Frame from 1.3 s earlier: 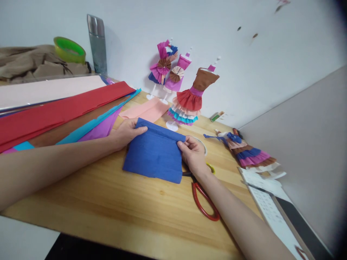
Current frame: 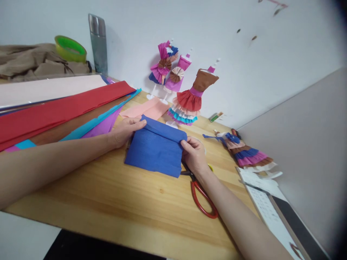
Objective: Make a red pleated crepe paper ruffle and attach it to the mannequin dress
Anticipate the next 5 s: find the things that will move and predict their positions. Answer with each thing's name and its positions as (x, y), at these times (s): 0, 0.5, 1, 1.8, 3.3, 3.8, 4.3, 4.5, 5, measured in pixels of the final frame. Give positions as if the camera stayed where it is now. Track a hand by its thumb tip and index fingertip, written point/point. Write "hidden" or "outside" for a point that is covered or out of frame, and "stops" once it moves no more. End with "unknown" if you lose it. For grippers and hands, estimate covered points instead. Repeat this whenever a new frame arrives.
blue crepe paper sheet: (156, 147) (157, 145) (156, 142) (157, 139) (158, 142) (156, 149) (159, 143) stops
left hand: (149, 125)/(148, 132) (150, 127)/(148, 129) (152, 128)/(151, 127) (151, 126)/(150, 124) (151, 127)/(150, 126) (151, 132)/(150, 128) (149, 126)/(145, 129) (146, 126)/(134, 132) (151, 126)/(147, 130)
right hand: (181, 142)/(183, 145) (181, 141)/(182, 142) (180, 141)/(182, 143) (180, 140)/(181, 133) (179, 142)/(177, 137) (178, 141)/(178, 140) (182, 139)/(182, 142) (181, 138)/(182, 146) (183, 138)/(181, 145)

